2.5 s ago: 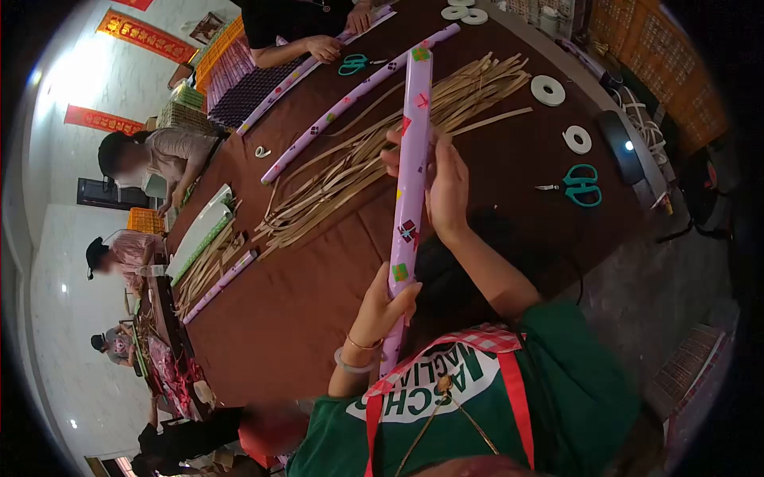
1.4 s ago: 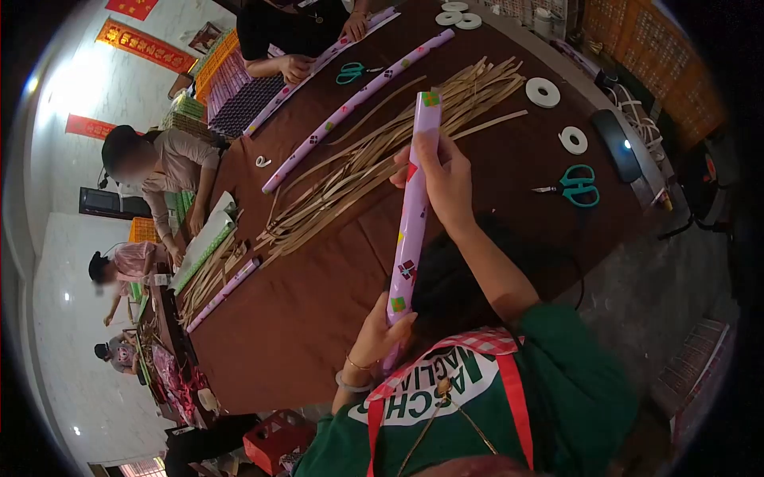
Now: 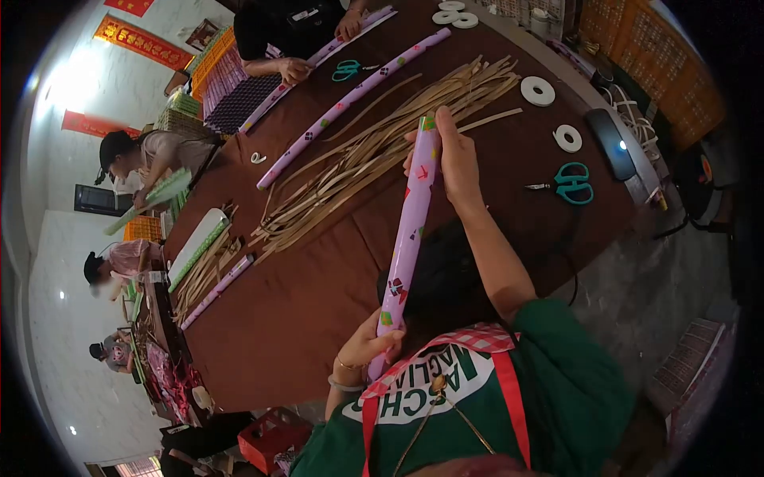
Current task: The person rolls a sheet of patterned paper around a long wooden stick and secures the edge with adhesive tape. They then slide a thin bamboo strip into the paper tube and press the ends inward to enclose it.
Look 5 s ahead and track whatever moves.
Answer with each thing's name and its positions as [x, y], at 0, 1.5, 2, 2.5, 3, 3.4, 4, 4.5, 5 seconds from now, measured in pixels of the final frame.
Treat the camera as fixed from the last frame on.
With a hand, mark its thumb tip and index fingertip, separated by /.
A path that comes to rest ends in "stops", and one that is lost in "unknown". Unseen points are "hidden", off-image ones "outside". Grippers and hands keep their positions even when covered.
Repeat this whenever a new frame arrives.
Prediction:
purple patterned paper tube: [406, 256] [390, 272] [385, 268] [388, 273] [384, 275] [383, 277] [365, 270] [349, 296] [346, 304]
left hand: [400, 334]/[400, 317] [398, 325]/[397, 319] [393, 318]/[394, 312] [394, 318]/[395, 307] [394, 309]/[397, 298] [392, 306]/[396, 294] [355, 329]/[352, 309] [362, 298]/[359, 278] [396, 297]/[383, 280]
right hand: [451, 110]/[413, 139] [392, 217]/[383, 210] [385, 270]/[375, 249] [407, 249]/[395, 231] [386, 289]/[376, 267] [403, 273]/[385, 234] [420, 257]/[376, 236] [412, 288]/[378, 268] [371, 309]/[328, 284]

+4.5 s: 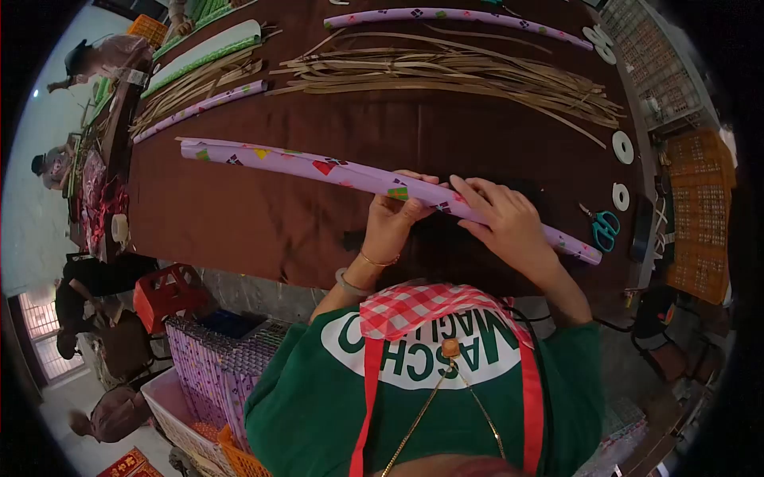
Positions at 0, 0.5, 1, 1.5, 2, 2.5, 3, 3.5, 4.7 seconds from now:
purple patterned paper tube: [399, 187] [387, 194] [362, 189] [354, 188] [361, 184] [352, 201] [351, 200] [323, 201] [337, 222]
left hand: [417, 199]/[418, 175] [443, 220]/[438, 194] [436, 217]/[426, 188] [452, 222]/[442, 187] [444, 212]/[427, 177] [446, 215]/[435, 189] [457, 227]/[452, 201] [455, 233]/[453, 212] [458, 242]/[456, 217]
right hand: [471, 222]/[462, 180] [426, 218]/[396, 159] [403, 211]/[350, 182] [351, 206]/[302, 144] [342, 211]/[281, 187] [314, 198]/[257, 182] [263, 188]/[215, 154] [229, 203]/[175, 154] [223, 211]/[171, 200]

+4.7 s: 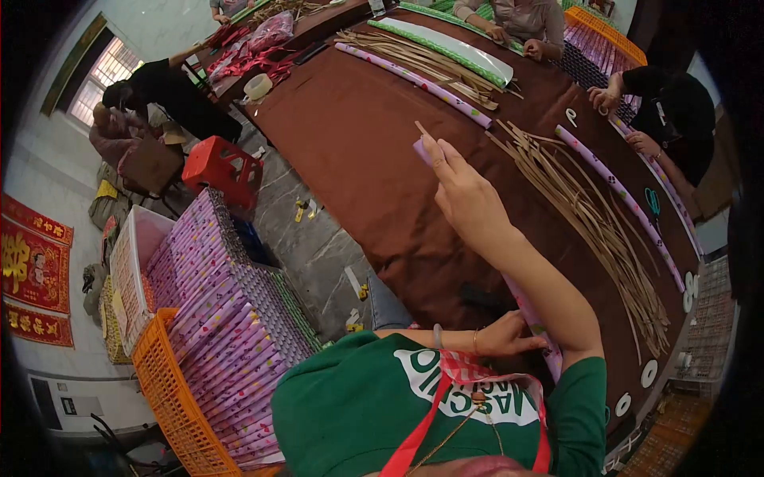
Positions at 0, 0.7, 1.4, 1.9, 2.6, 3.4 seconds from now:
purple patterned paper tube: [507, 274] [484, 250] [480, 248] [487, 253] stops
right hand: [444, 188]/[430, 139] [424, 142]/[413, 137] [421, 141]/[413, 140] [415, 137]/[413, 139] [400, 125]/[411, 142] [421, 140]/[416, 140]

